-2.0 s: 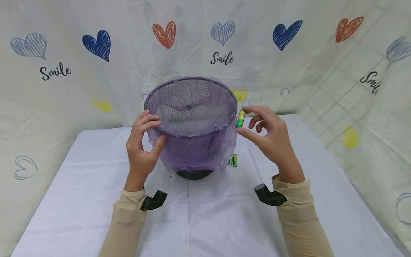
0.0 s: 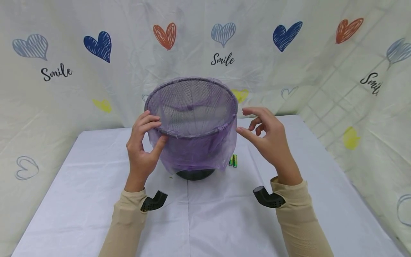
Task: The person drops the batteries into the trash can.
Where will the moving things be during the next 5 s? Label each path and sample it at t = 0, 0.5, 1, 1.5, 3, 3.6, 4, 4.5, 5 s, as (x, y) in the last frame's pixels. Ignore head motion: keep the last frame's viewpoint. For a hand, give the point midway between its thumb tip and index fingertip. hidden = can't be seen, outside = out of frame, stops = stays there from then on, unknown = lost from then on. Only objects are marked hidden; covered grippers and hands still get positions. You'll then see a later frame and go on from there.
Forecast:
right hand: (246, 121) (250, 127) (253, 134) (253, 139) (244, 147) (243, 149) (243, 151) (243, 155) (242, 157)

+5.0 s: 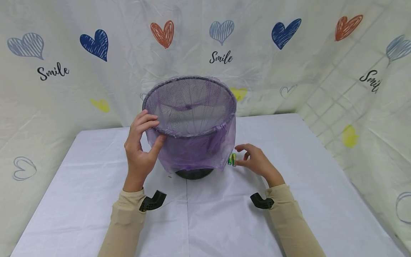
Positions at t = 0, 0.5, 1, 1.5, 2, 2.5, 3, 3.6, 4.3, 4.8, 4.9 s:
green and yellow battery: (234, 160) (234, 160) (234, 160) (234, 160) (234, 160) (235, 158) (236, 155) (237, 153) (239, 150) (240, 147) (240, 146)
right hand: (241, 156) (240, 158) (241, 159) (239, 160) (240, 160) (241, 158) (241, 156) (242, 154) (244, 150) (245, 147) (245, 147)

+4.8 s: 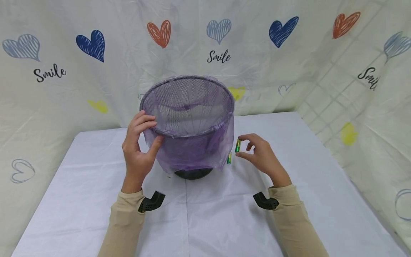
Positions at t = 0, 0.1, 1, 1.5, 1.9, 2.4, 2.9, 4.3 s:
green and yellow battery: (238, 146) (238, 146) (240, 139) (240, 138) (241, 138) (242, 133) (242, 128) (235, 110)
right hand: (243, 146) (244, 146) (245, 141) (246, 140) (247, 139) (248, 135) (248, 130) (240, 113)

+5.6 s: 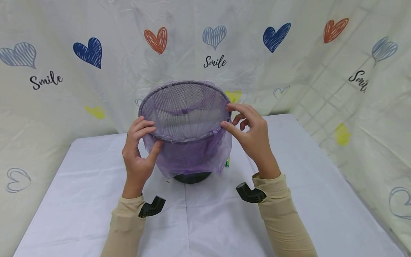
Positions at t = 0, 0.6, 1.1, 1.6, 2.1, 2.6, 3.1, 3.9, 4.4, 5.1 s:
right hand: (230, 115) (233, 116) (239, 119) (245, 123) (245, 128) (246, 134) (245, 140) (241, 145) (241, 147) (238, 151)

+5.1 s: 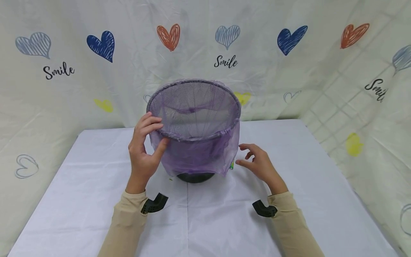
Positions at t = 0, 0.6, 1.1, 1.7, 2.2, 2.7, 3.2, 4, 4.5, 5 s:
green and yellow battery: (232, 164) (232, 164) (232, 164) (232, 164) (233, 163) (233, 163) (234, 159) (237, 155) (238, 153) (239, 151)
right hand: (244, 154) (240, 158) (239, 162) (237, 165) (237, 164) (238, 163) (238, 159) (242, 156) (244, 154) (244, 152)

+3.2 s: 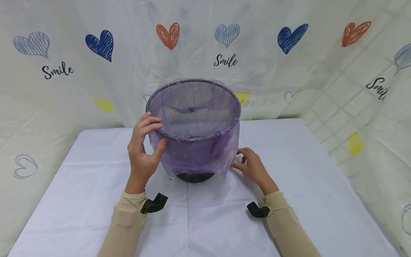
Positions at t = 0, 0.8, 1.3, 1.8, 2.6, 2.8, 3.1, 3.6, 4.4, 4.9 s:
green and yellow battery: (234, 159) (237, 155) (238, 153) (239, 151) (241, 149) stops
right hand: (238, 159) (242, 155) (244, 154) (244, 151) (246, 150) (246, 149) (247, 149) (248, 148) (250, 149) (251, 150)

